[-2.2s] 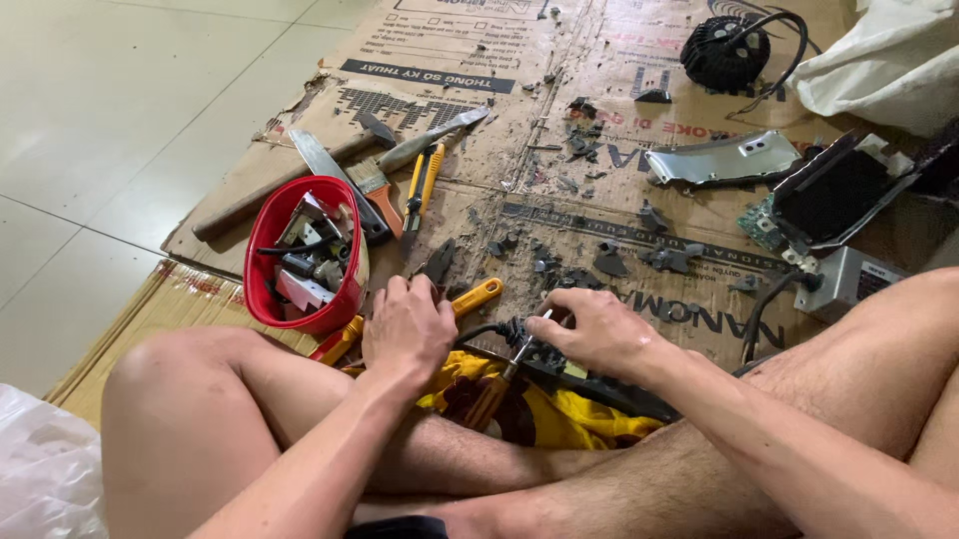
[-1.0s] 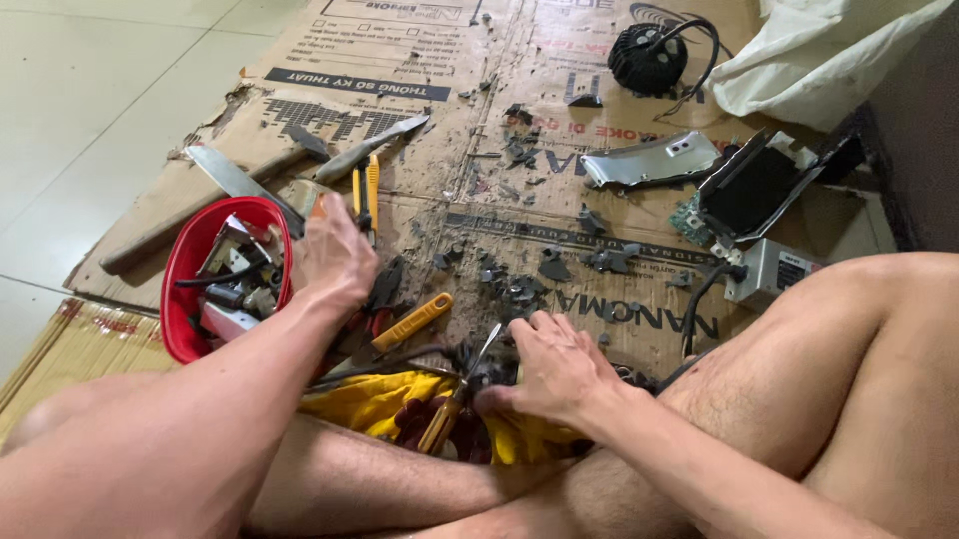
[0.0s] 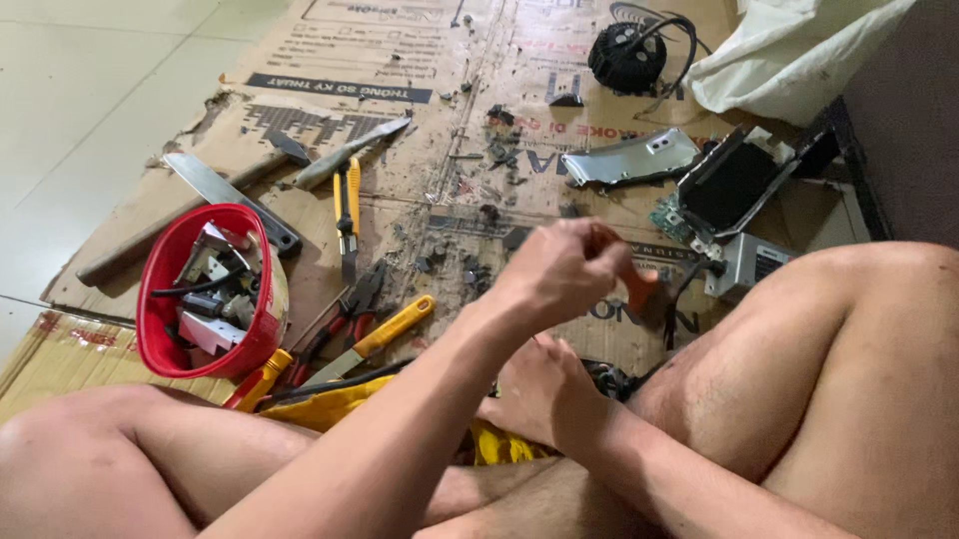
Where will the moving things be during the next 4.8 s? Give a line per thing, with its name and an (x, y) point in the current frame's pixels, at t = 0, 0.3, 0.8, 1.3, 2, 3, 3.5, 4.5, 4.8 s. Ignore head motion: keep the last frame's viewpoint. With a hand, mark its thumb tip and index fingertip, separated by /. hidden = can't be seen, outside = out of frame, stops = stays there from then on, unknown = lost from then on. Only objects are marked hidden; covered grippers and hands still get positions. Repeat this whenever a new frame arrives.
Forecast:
orange-handled paintbrush: (635, 281) (598, 220) (665, 235) (668, 229) (635, 241) (473, 229) (448, 205) (379, 223) (390, 247)
opened black power supply with cable: (577, 382) (580, 384) (541, 379) (524, 383) (548, 377) (544, 385) stops
left hand: (624, 255)/(630, 264) (586, 203)/(581, 210) (658, 221)/(658, 231) (654, 224)/(656, 240) (623, 245)/(625, 247) (449, 222)/(459, 219) (426, 187)/(427, 193) (371, 186)/(376, 223) (379, 200)/(379, 223)
right hand: (464, 399)/(490, 332) (463, 392)/(474, 329) (488, 389)/(507, 327) (528, 363)/(543, 320) (478, 386)/(515, 321) (461, 417)/(496, 361) stops

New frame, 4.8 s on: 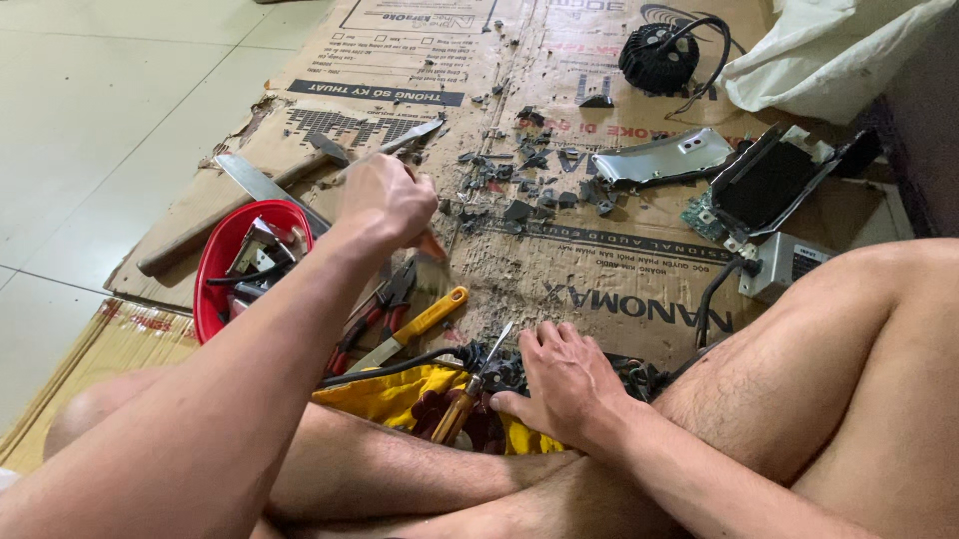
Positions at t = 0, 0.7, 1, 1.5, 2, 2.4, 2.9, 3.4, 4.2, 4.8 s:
orange-handled paintbrush: (426, 240) (472, 193) (496, 234) stops
amber-handled flat screwdriver: (472, 386) (472, 386) (472, 386) (480, 362) (469, 385) (476, 396) hidden hidden (465, 382) (476, 366)
opened black power supply with cable: (569, 374) (568, 375) (557, 372) (560, 379) (554, 382) (555, 381) (549, 378) (549, 376) (550, 383) (546, 386)
left hand: (420, 192)/(419, 214) (462, 153)/(465, 171) (478, 277)/(462, 283) (490, 399)/(452, 374) (470, 415)/(466, 404) (461, 419)/(474, 421) (481, 426)/(478, 433) (489, 427)/(488, 423) (460, 393)/(475, 390) (470, 373)/(465, 386)
right hand: (492, 401)/(529, 357) (488, 404)/(528, 351) (527, 407)/(551, 340) (544, 406)/(574, 354) (517, 408)/(543, 355) (509, 405)/(541, 360) (506, 403)/(540, 361) (512, 400)/(540, 359) (505, 413)/(535, 364) (508, 412)/(535, 366)

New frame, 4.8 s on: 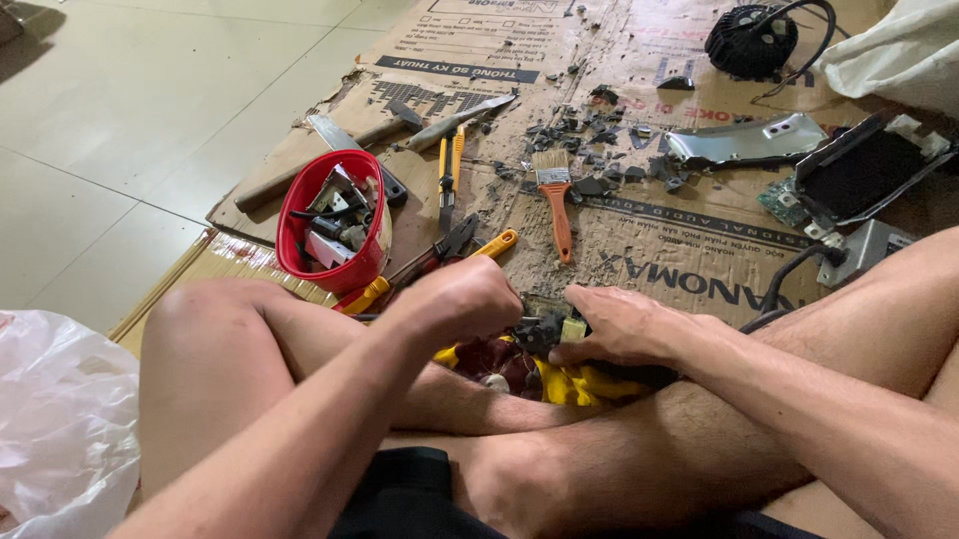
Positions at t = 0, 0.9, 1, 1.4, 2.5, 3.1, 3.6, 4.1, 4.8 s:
amber-handled flat screwdriver: (521, 316) (506, 330) (511, 337) (520, 337) (513, 299) hidden hidden (515, 293) (489, 336)
opened black power supply with cable: (590, 340) (598, 340) (598, 340) (593, 338) (595, 324) (590, 319) (591, 319) (599, 313) (610, 324)
left hand: (515, 317)/(509, 331) (504, 341)/(513, 331) (510, 344)/(521, 338) (504, 364)/(506, 364) (525, 297)/(514, 302) (524, 296)/(512, 299) (525, 294)/(517, 297) (511, 301)/(522, 299) (495, 331)/(481, 339)
right hand: (548, 361)/(581, 325) (571, 277)/(572, 271) (582, 263)/(606, 226) (540, 364)/(576, 305) (548, 328)/(587, 284) (548, 332)/(585, 293) (570, 308)/(582, 296) (542, 333)/(590, 294) (555, 339)/(592, 300)

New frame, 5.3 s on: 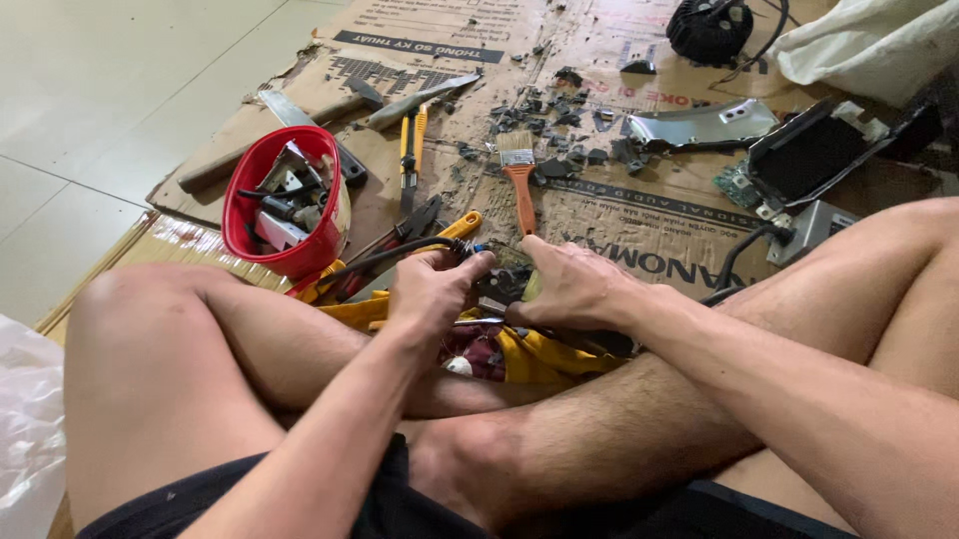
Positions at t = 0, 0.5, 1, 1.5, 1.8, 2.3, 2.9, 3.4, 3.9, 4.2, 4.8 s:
small blue wire piece: (479, 249) (479, 253) (472, 255) (476, 253) (479, 247) (487, 252) (479, 258) (495, 234) hidden hidden hidden
left hand: (493, 258)/(483, 265) (479, 262)/(473, 261) (498, 271)/(484, 271) (470, 274)/(467, 266) (466, 264)/(465, 269) (448, 152)/(447, 185) (475, 254)/(466, 270) (477, 247)/(465, 261) (498, 251)/(496, 256) (498, 266)/(499, 274) (410, 242)/(402, 241)
right hand: (509, 310)/(527, 276) (487, 323)/(522, 284) (512, 313)/(516, 281) (495, 315)/(522, 276) (495, 312)/(524, 270) (507, 317)/(538, 277) (497, 321)/(528, 283) (507, 298)/(544, 259) (558, 259)/(551, 264) (558, 271)/(550, 264) (499, 269)/(552, 253)

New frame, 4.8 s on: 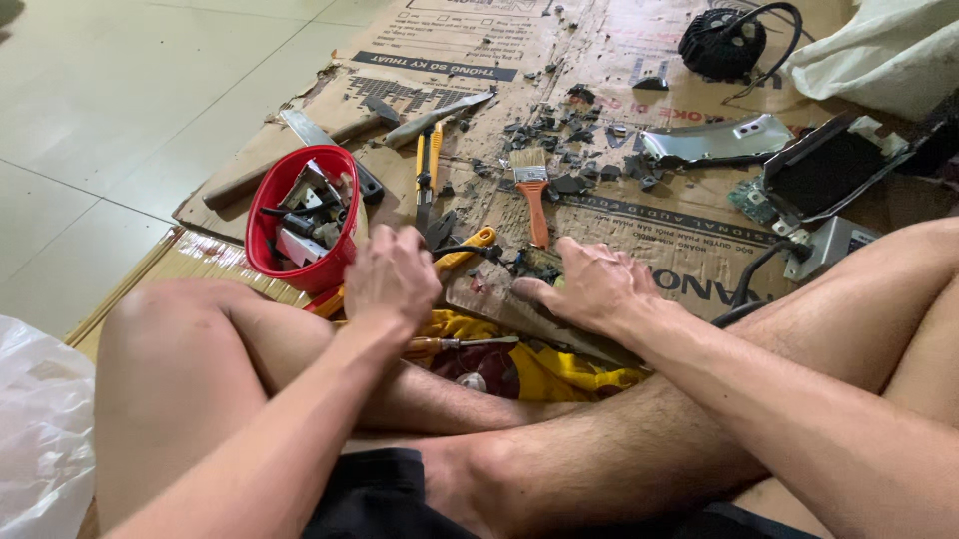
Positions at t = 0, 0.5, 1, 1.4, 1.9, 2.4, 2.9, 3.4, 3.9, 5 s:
red and black pliers: (427, 243) (420, 253) (425, 187) (492, 279) (502, 285) (500, 289) (500, 285) (499, 297) (492, 307) (508, 302)
left hand: (425, 258)/(417, 256) (425, 288)/(402, 279) (437, 245)/(413, 248) (489, 316)/(462, 317) (498, 318)/(470, 317) (501, 311)/(473, 303) (488, 302)/(459, 295) (510, 306)/(509, 322) (528, 281)/(516, 294) (527, 315)/(517, 337)
right hand: (512, 284)/(565, 269) (519, 279)/(568, 273) (523, 278)/(565, 268) (525, 278)/(567, 267) (534, 273)/(568, 261) (533, 272)/(570, 261) (529, 275)/(569, 264) (535, 276)/(569, 268) (522, 281)/(565, 267) (544, 232)/(543, 232)

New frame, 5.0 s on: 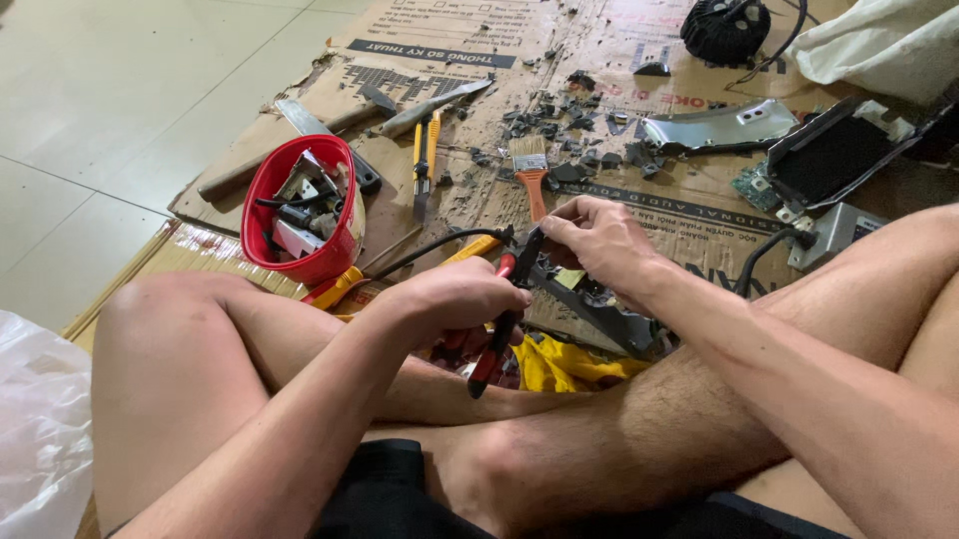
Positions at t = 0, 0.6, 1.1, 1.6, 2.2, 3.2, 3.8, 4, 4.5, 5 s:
amber-handled flat screwdriver: (448, 334) (448, 334) (448, 334) (448, 334) (448, 334) (447, 334) (475, 301) (487, 288) (488, 273) hidden
red and black pliers: (508, 292) (506, 300) (458, 290) (429, 271) (394, 248) stops
opened black power supply with cable: (595, 302) (595, 302) (595, 302) (595, 302) (590, 299) (579, 294) (573, 305) stops
small blue wire piece: hidden (538, 239) (551, 218) (524, 260) hidden hidden hidden hidden hidden hidden
left hand: (528, 305)/(517, 328) (533, 312)/(523, 347) (500, 264)/(483, 302) (511, 267)/(527, 257) (395, 209)/(399, 219) (439, 339)/(429, 337) (473, 286)/(442, 318) (490, 281)/(486, 301) (493, 284)/(487, 292) (506, 280)/(496, 292)
right hand: (544, 222)/(543, 221) (582, 211)/(592, 176) (553, 224)/(555, 222) (518, 261)/(517, 272) (539, 256)/(573, 245) (522, 305)/(564, 263) (516, 322)/(550, 276) (518, 326)/(545, 277) (516, 331)/(553, 286) (521, 330)/(549, 289)

